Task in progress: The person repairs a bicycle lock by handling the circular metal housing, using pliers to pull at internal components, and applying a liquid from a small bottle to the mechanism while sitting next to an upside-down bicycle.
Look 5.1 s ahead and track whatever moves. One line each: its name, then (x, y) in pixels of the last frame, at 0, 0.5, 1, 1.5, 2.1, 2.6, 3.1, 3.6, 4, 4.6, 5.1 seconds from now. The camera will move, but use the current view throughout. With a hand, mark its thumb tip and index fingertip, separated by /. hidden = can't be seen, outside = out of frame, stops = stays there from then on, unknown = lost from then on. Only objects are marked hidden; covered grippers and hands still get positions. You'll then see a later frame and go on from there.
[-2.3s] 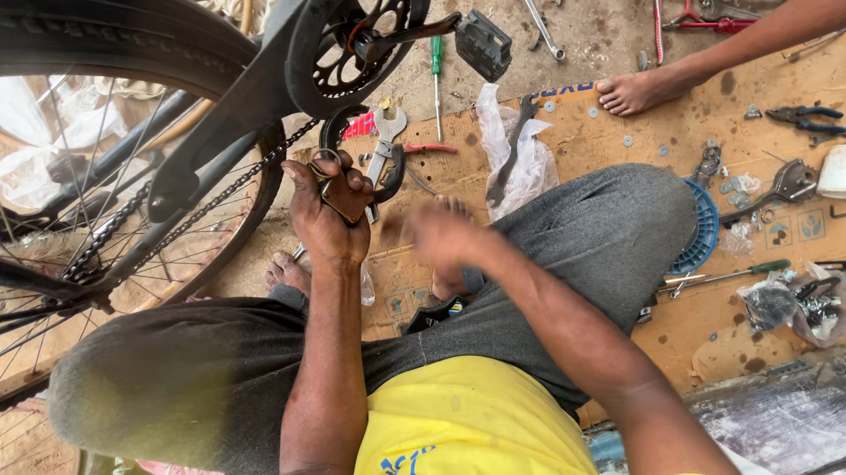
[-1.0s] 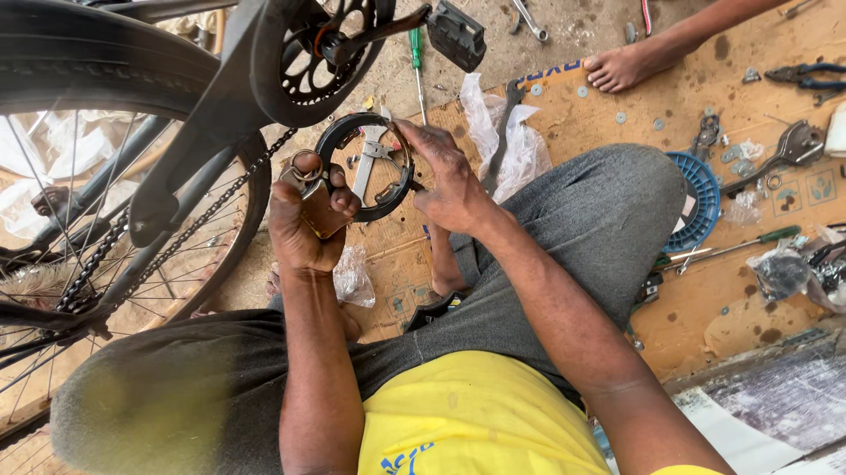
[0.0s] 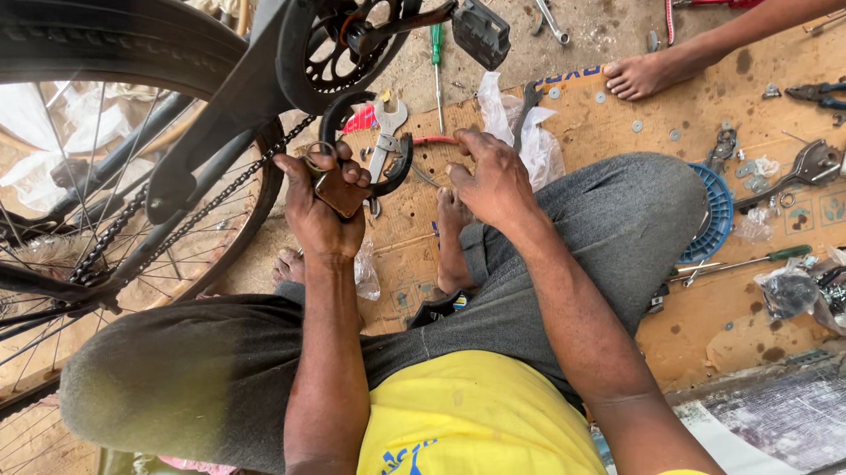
black ring-shaped bicycle lock with keys: (361, 156) (371, 160) (383, 171) (366, 164) (358, 156) (384, 171) (363, 162) (366, 156) (371, 160) (361, 161) (370, 163)
left hand: (273, 163)/(325, 165) (331, 174)/(345, 154) (322, 177)/(349, 162) (298, 175)/(331, 156) (290, 166)/(334, 159) (320, 182)/(357, 160) (298, 162)/(341, 160) (308, 174)/(347, 161) (304, 177)/(342, 160) (287, 162)/(336, 164) (321, 175)/(349, 157)
right hand: (453, 170)/(456, 139) (385, 224)/(420, 141) (424, 189)/(427, 115) (443, 210)/(427, 168) (404, 215)/(432, 142) (431, 187)/(426, 112) (436, 192)/(435, 137) (382, 227)/(411, 150) (413, 204)/(415, 125) (432, 177)/(451, 101) (383, 221)/(398, 145)

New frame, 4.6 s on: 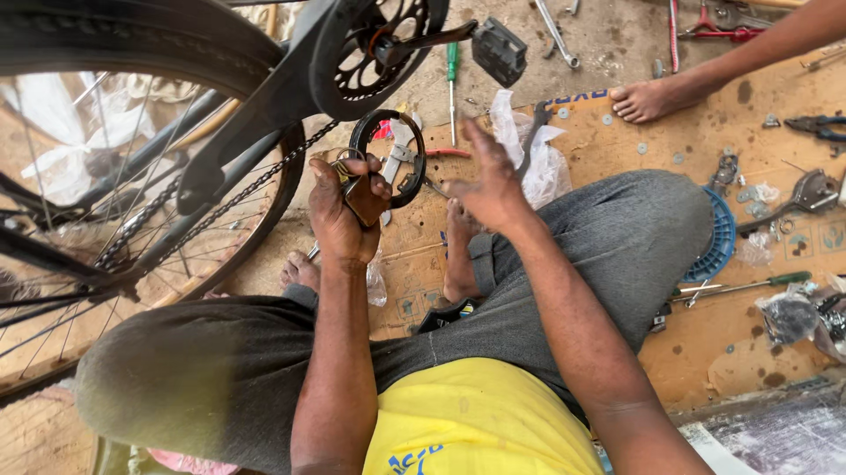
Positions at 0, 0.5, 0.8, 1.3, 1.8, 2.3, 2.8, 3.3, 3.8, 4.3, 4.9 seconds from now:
black ring-shaped bicycle lock with keys: (382, 168) (390, 170) (398, 174) (383, 169) (388, 171) (401, 176) (386, 168) (380, 162) (400, 164) (391, 169) (393, 169)
left hand: (313, 166)/(359, 169) (346, 178)/(371, 163) (336, 176)/(369, 166) (318, 163)/(357, 167) (322, 182)/(369, 163) (336, 176)/(378, 167) (313, 168)/(360, 172) (313, 173)/(352, 162) (342, 180)/(367, 159) (323, 161)/(359, 158) (326, 166)/(373, 171)
right hand: (447, 187)/(468, 115) (398, 227)/(415, 155) (430, 193)/(444, 121) (447, 193)/(468, 121) (395, 233)/(417, 160) (452, 198)/(442, 122) (450, 188)/(469, 117) (421, 200)/(453, 141) (431, 209)/(441, 135) (446, 192)/(463, 112) (466, 165)/(488, 106)

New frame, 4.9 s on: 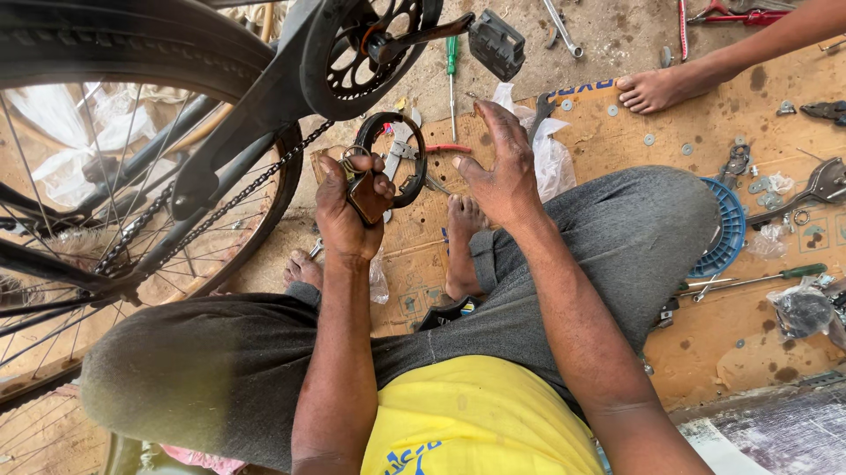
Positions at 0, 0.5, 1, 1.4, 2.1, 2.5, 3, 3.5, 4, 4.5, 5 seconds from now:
black ring-shaped bicycle lock with keys: (386, 168) (384, 200) (349, 182) (375, 136) (442, 69) (448, 103) (448, 81) (442, 82) (446, 89) (444, 100) (426, 105)
left hand: (317, 165)/(365, 169) (373, 181)/(388, 191) (286, 73)/(347, 100) (339, 87)/(345, 67) (462, 52)/(417, 23) (434, 34)/(427, 42) (402, 52)/(408, 66) (383, 92)/(401, 92) (448, 233)/(416, 162) (406, 158)/(406, 95) (349, 138)/(400, 55)
right hand: (461, 162)/(483, 102) (455, 175)/(460, 105) (369, 157)/(372, 154) (417, 90)/(391, 101) (471, 60)/(443, 57) (470, 64)/(447, 87) (496, 38)/(463, 56) (508, 44)/(464, 59) (527, 49)/(474, 87) (520, 52)/(477, 70) (489, 60)/(448, 71)

